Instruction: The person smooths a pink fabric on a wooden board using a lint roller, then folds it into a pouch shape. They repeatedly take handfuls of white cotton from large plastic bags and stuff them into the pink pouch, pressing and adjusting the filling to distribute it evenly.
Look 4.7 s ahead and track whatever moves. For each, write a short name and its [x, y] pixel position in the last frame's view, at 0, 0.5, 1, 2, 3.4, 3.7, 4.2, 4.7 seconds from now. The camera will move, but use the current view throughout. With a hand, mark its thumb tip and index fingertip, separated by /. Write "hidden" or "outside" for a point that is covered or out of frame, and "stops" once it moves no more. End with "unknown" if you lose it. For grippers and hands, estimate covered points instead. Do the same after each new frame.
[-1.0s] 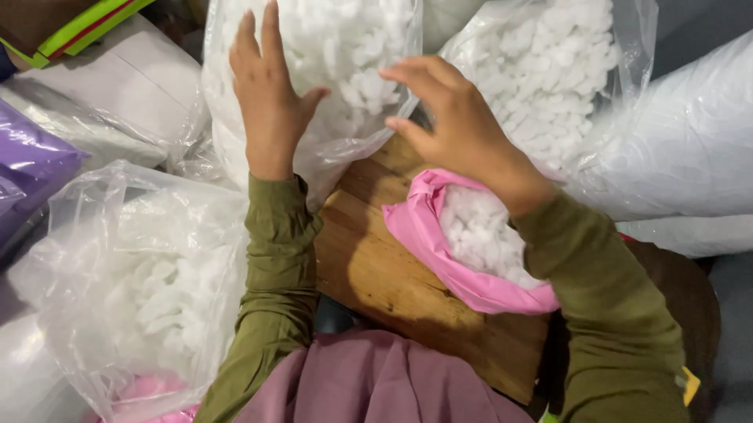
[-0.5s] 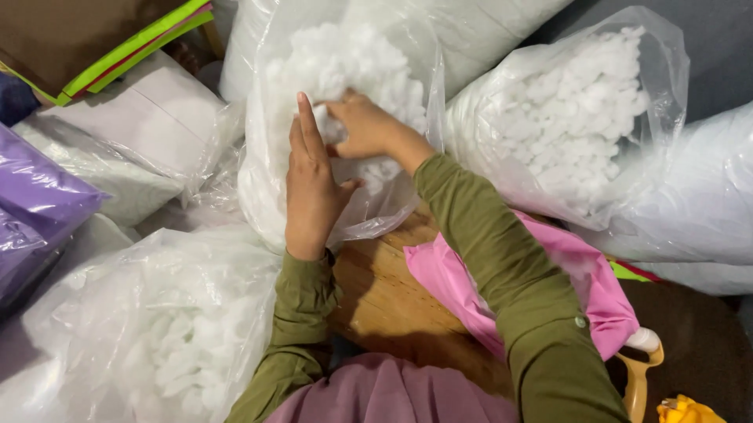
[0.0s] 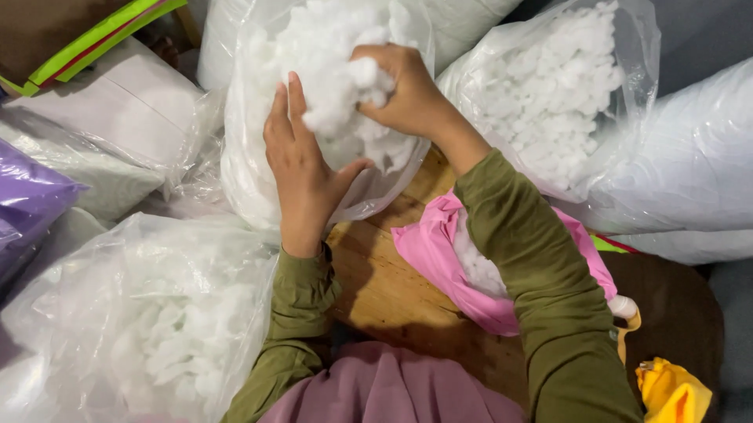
pink fabric pouch: [488, 266] [488, 266] [488, 266] [488, 266] [488, 266] [488, 266] [488, 266] [523, 260]
handful of white cotton: [344, 98] [467, 115] [567, 270] [532, 272] [546, 260] hidden hidden hidden
left hand: [378, 164]/[298, 86] [470, 200]/[385, 140] [553, 286]/[554, 262] [501, 280]/[507, 250] [483, 268]/[510, 256] [495, 267]/[494, 252] [530, 306]/[567, 253] [501, 244]/[495, 227]
right hand: [359, 104]/[350, 65] [452, 148]/[489, 100] [563, 289]/[580, 275] [560, 292]/[561, 287] [593, 290]/[614, 266] [534, 283]/[517, 265] [544, 290]/[539, 288] [595, 283]/[581, 284]

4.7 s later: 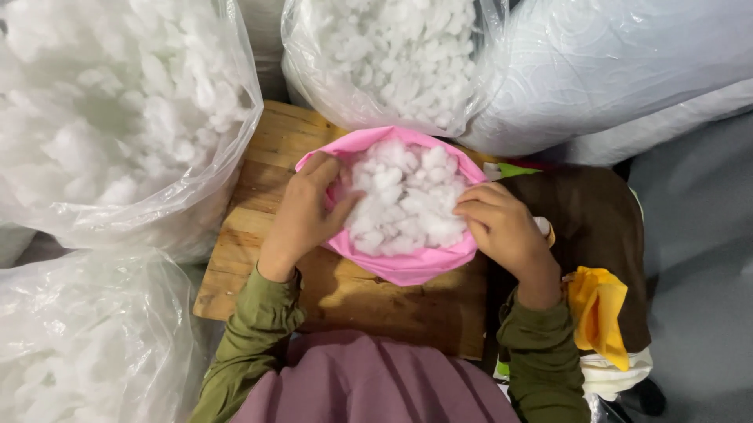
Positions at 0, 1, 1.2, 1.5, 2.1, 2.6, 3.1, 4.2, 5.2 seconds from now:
pink fabric pouch: [397, 208] [397, 211] [397, 211] [397, 211] [397, 211] [420, 206] [400, 206] [401, 260] [398, 264]
left hand: [361, 199]/[350, 184] [364, 219]/[366, 195] [390, 242]/[408, 166] [389, 209]/[395, 183] [361, 207]/[355, 192] [320, 185]/[331, 193] [318, 177]/[331, 181] [336, 327]/[331, 316] [401, 298]/[382, 274]
right hand: [468, 211]/[455, 215] [416, 216]/[417, 199] [449, 188]/[451, 168] [427, 214]/[411, 204] [491, 209]/[488, 204] [548, 210]/[525, 198] [499, 186]/[490, 184] [485, 320]/[479, 316] [438, 342]/[445, 334]

